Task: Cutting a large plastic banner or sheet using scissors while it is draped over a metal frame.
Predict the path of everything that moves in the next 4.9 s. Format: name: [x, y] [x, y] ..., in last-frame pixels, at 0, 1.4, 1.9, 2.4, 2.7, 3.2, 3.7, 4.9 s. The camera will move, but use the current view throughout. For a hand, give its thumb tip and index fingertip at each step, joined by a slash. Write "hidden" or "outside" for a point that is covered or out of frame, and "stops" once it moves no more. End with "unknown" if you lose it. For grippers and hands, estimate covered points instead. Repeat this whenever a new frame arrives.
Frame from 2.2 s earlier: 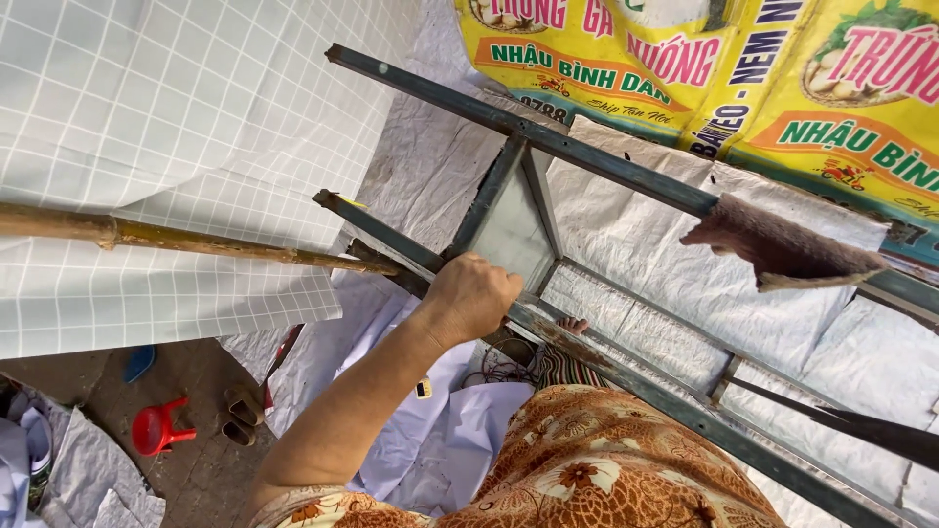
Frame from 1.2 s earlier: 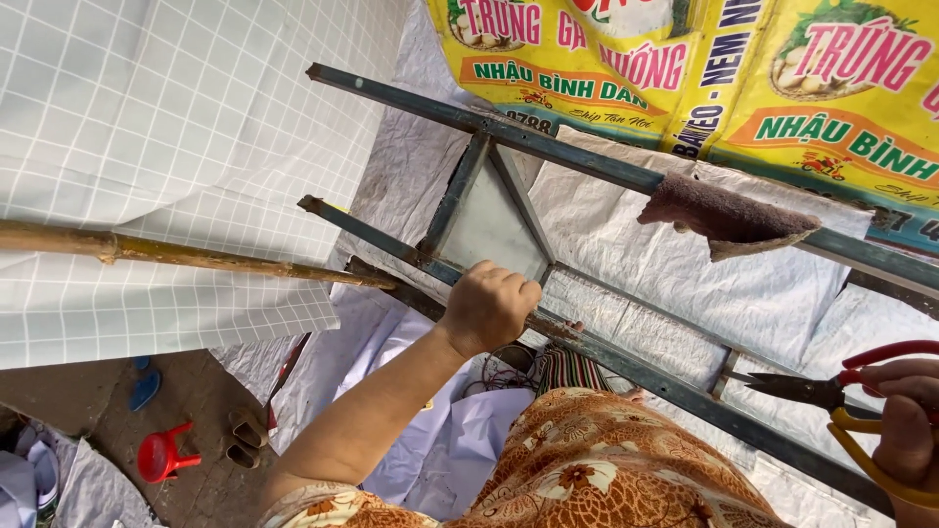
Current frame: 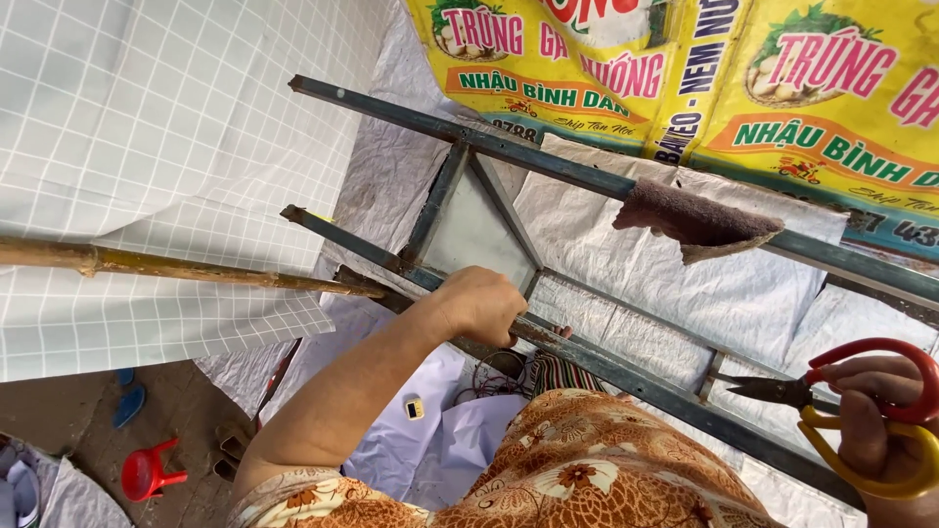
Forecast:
scissors with red and yellow handles: [819, 396] hidden hidden hidden [688, 414] [669, 401] [643, 394] [641, 384]
left hand: [502, 338]/[496, 331] [539, 322]/[533, 328] [477, 287]/[476, 291] [481, 278]/[470, 293] [479, 273]/[470, 290] [494, 278]/[472, 290] [484, 271]/[472, 287] [483, 270]/[475, 288]

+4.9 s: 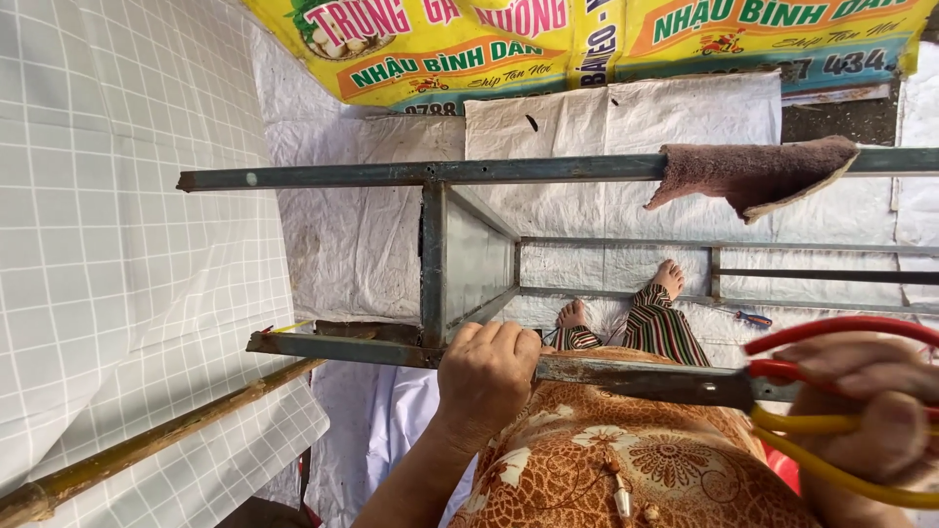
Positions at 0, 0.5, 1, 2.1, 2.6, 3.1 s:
scissors with red and yellow handles: [757, 389] [758, 395] [814, 398] [793, 399] [864, 343] [899, 315]
right hand: [894, 392]/[854, 384] [930, 399]/[875, 397] [926, 409]/[907, 390] outside/[879, 397] unknown

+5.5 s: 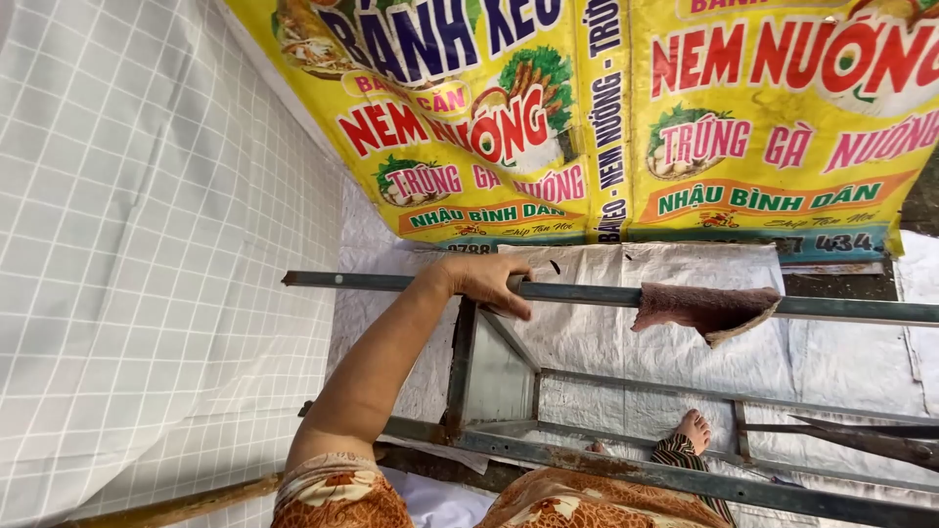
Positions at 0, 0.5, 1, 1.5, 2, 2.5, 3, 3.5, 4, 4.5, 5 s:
scissors with red and yellow handles: hidden hidden [783, 320] [563, 245] [496, 251] [512, 232] [510, 218] [764, 278] outside outside outside
brownish-purple rag: [706, 309] [706, 309] [706, 309] [706, 309] [706, 309] [706, 309] [706, 309] [668, 297] [835, 313] [855, 318] [845, 318]
left hand: [532, 323]/[529, 290] [589, 313]/[574, 301] [627, 288]/[623, 299] [626, 292]/[630, 301] [547, 260]/[545, 257] [628, 286]/[629, 295] [632, 285]/[625, 294] [618, 295]/[615, 292] [623, 303]/[611, 291] [701, 313]/[686, 294] [642, 320]/[618, 295]

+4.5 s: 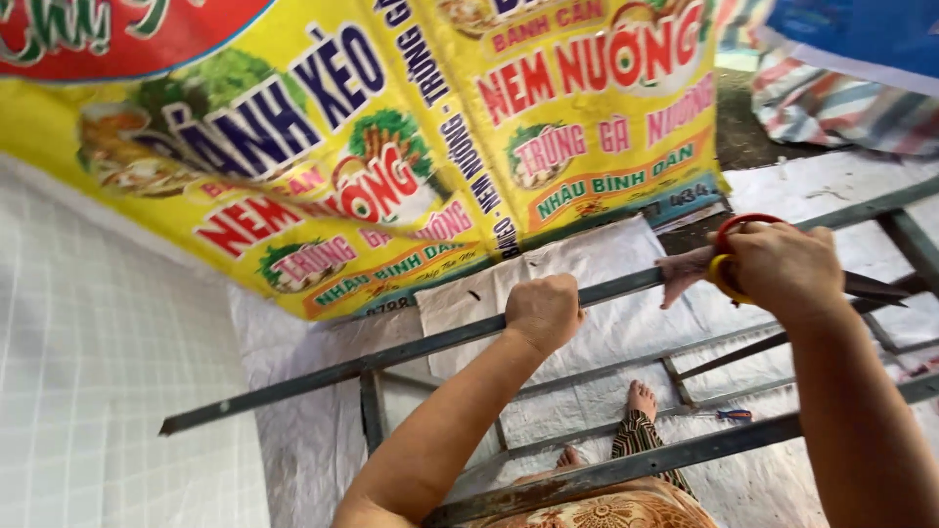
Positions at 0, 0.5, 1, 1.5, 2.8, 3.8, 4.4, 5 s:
scissors with red and yellow handles: [770, 268] [754, 262] [749, 257] [637, 302] [703, 279] outside outside outside
brownish-purple rag: [688, 273] [690, 271] [700, 266] [568, 310] [630, 288] [660, 283] stops
left hand: [577, 311]/[560, 299] [530, 338]/[505, 321] [519, 347]/[502, 314] [452, 353]/[447, 326] [446, 355]/[430, 341] [573, 320]/[555, 254] [592, 295]/[613, 257] [605, 294]/[611, 264]
right hand: [720, 264]/[725, 260] [730, 263]/[736, 252] [723, 259]/[709, 230] [604, 323]/[608, 301] [676, 277]/[677, 271] outside outside outside

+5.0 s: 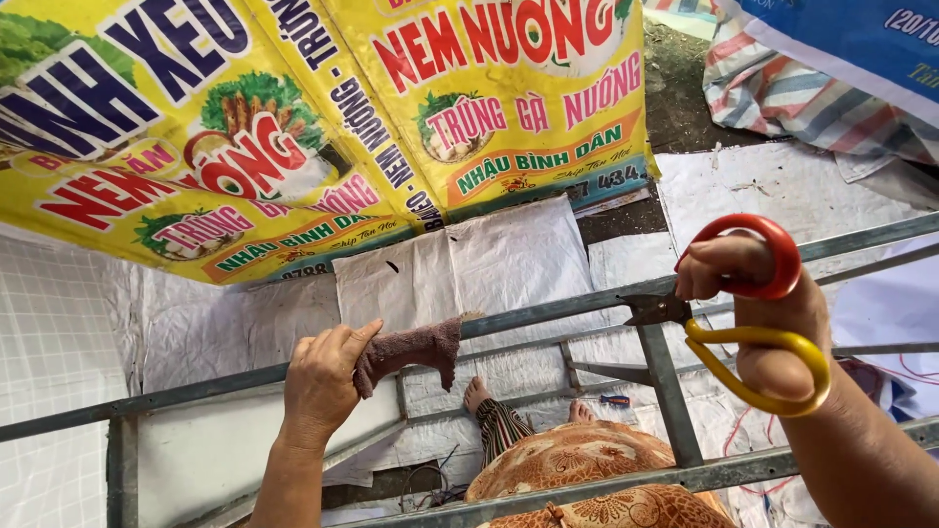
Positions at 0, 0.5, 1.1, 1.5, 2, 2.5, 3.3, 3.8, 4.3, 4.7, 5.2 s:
scissors with red and yellow handles: [690, 308] [702, 302] [700, 308] [708, 316] [614, 224] [655, 276] [800, 323] [774, 364] [711, 327] [706, 262] [779, 326]
right hand: [801, 387]/[702, 253] [837, 369]/[737, 237] [805, 385]/[709, 251] [805, 388]/[708, 256] [586, 183]/[587, 163] [621, 331]/[642, 242] [792, 348]/[785, 263] [747, 376]/[744, 341] [671, 323]/[684, 313] [683, 279]/[690, 248] [795, 314]/[803, 274]

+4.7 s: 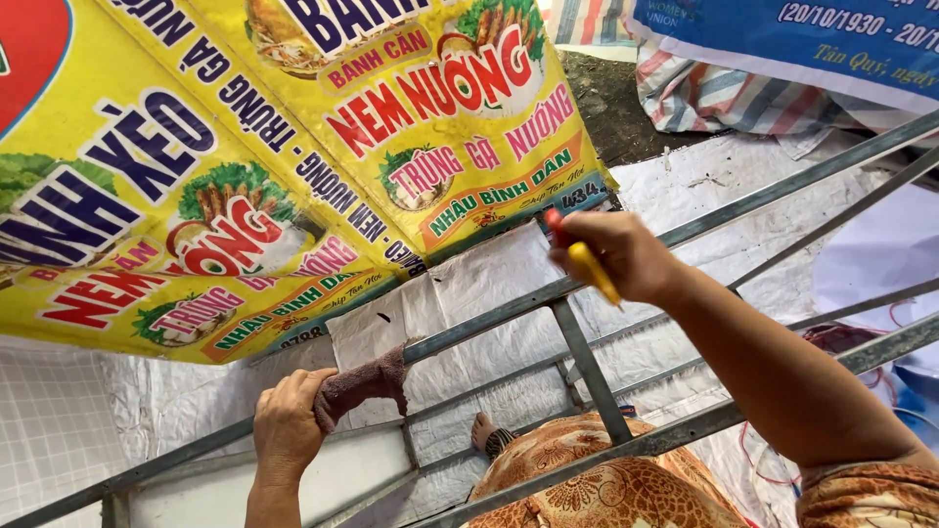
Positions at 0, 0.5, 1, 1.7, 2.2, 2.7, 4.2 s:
scissors with red and yellow handles: [575, 252] [601, 288] [600, 296] [574, 311] [592, 334] [432, 342] [569, 298]
brownish-purple rag: [364, 386] [364, 386] [364, 386] [364, 386] [364, 386] [352, 390] [499, 322]
left hand: [333, 395]/[333, 372] [331, 394]/[333, 373] [337, 394]/[334, 372] [336, 393]/[336, 376] [336, 391]/[337, 373] [343, 394]/[340, 361] [260, 423]/[248, 427]
right hand: [563, 270]/[557, 242] [612, 277]/[604, 243] [583, 294]/[585, 293] [577, 308]/[584, 298] [562, 342]/[570, 311] [405, 358]/[404, 358] [552, 309]/[548, 283]

